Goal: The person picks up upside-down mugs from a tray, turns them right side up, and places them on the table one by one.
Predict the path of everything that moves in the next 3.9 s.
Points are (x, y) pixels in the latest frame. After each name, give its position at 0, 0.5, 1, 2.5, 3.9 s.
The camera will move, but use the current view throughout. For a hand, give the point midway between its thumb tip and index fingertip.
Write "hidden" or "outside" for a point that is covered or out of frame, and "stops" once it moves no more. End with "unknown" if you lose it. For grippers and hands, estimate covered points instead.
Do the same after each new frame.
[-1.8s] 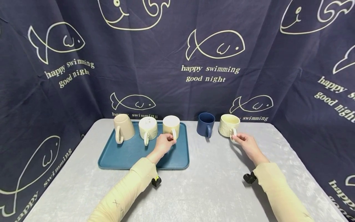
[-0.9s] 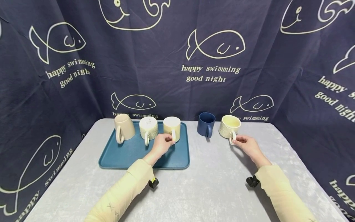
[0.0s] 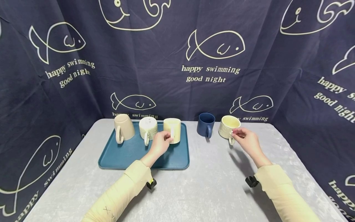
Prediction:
pale yellow mug: (172, 131) (172, 132) (173, 131) (187, 141) (195, 162)
left hand: (176, 138) (174, 135) (174, 133) (184, 140) (195, 155)
right hand: (237, 133) (230, 131) (226, 130) (207, 131) (200, 151)

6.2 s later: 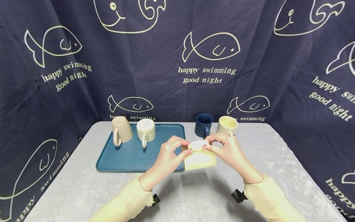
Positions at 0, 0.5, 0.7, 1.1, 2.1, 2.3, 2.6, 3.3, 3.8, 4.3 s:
pale yellow mug: (199, 157) (196, 157) (193, 156) (191, 157) (188, 160) (188, 162) (189, 163) (190, 160) (195, 153) (200, 142)
left hand: (195, 149) (195, 148) (194, 147) (193, 146) (194, 148) (194, 149) (195, 150) (196, 148) (197, 141) (186, 135)
right hand: (208, 147) (207, 149) (206, 149) (205, 151) (199, 153) (198, 154) (199, 157) (200, 156) (206, 151) (216, 144)

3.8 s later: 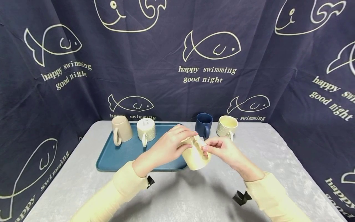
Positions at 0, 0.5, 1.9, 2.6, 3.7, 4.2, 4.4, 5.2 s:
pale yellow mug: (195, 153) (201, 142) (240, 118) (251, 116) (251, 121) (249, 124) (250, 125) (251, 127)
left hand: (197, 141) (187, 135) (151, 134) (146, 136) (148, 143) (148, 143) stops
right hand: (206, 150) (217, 143) (255, 123) (261, 120) (256, 124) (253, 127) (253, 128) (257, 135)

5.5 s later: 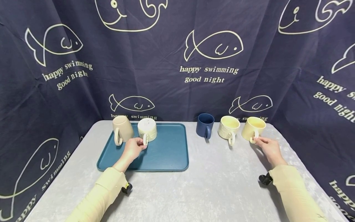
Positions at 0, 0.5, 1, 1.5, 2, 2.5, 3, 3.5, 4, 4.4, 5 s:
white textured mug: (147, 129) (148, 129) (148, 130) (148, 129) (149, 130) (150, 130) (152, 133) (156, 134) (160, 132) (163, 131) (168, 134)
left hand: (149, 146) (149, 145) (150, 143) (150, 141) (150, 138) (150, 136) (151, 135) (155, 136) (157, 132) (160, 131) (163, 133)
right hand: (259, 138) (260, 138) (261, 138) (263, 135) (262, 133) (259, 131) (253, 127) (245, 122) (236, 118) (226, 117) (211, 125)

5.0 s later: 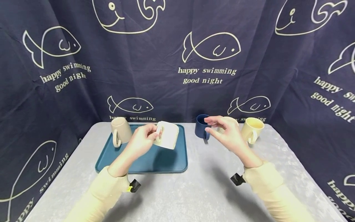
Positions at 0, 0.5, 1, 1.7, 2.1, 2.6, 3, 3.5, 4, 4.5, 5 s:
white textured mug: (166, 135) (172, 142) (179, 151) (185, 165) (186, 166) (190, 166) (191, 162) (192, 157) (192, 155) (191, 156) (190, 156)
left hand: (161, 134) (167, 141) (175, 146) (182, 156) (183, 158) (188, 154) (189, 150) (188, 146) stops
right hand: (209, 125) (198, 136) (190, 143) (186, 151) (187, 154) (191, 151) (196, 148) (200, 143) stops

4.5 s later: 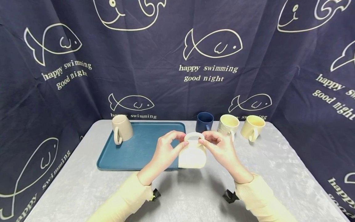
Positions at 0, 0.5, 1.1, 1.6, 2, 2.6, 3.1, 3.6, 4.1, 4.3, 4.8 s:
white textured mug: (192, 154) (191, 154) (186, 154) (183, 153) (183, 152) (183, 151) (183, 149) (185, 145) (188, 140) (190, 139) (195, 140)
left hand: (191, 141) (190, 141) (189, 139) (190, 138) (191, 139) (191, 140) (193, 140) (195, 139) (186, 133) (178, 131) (160, 128)
right hand: (204, 140) (203, 141) (200, 145) (197, 146) (196, 146) (193, 149) (194, 151) (196, 151) (200, 153) (202, 153) (206, 155)

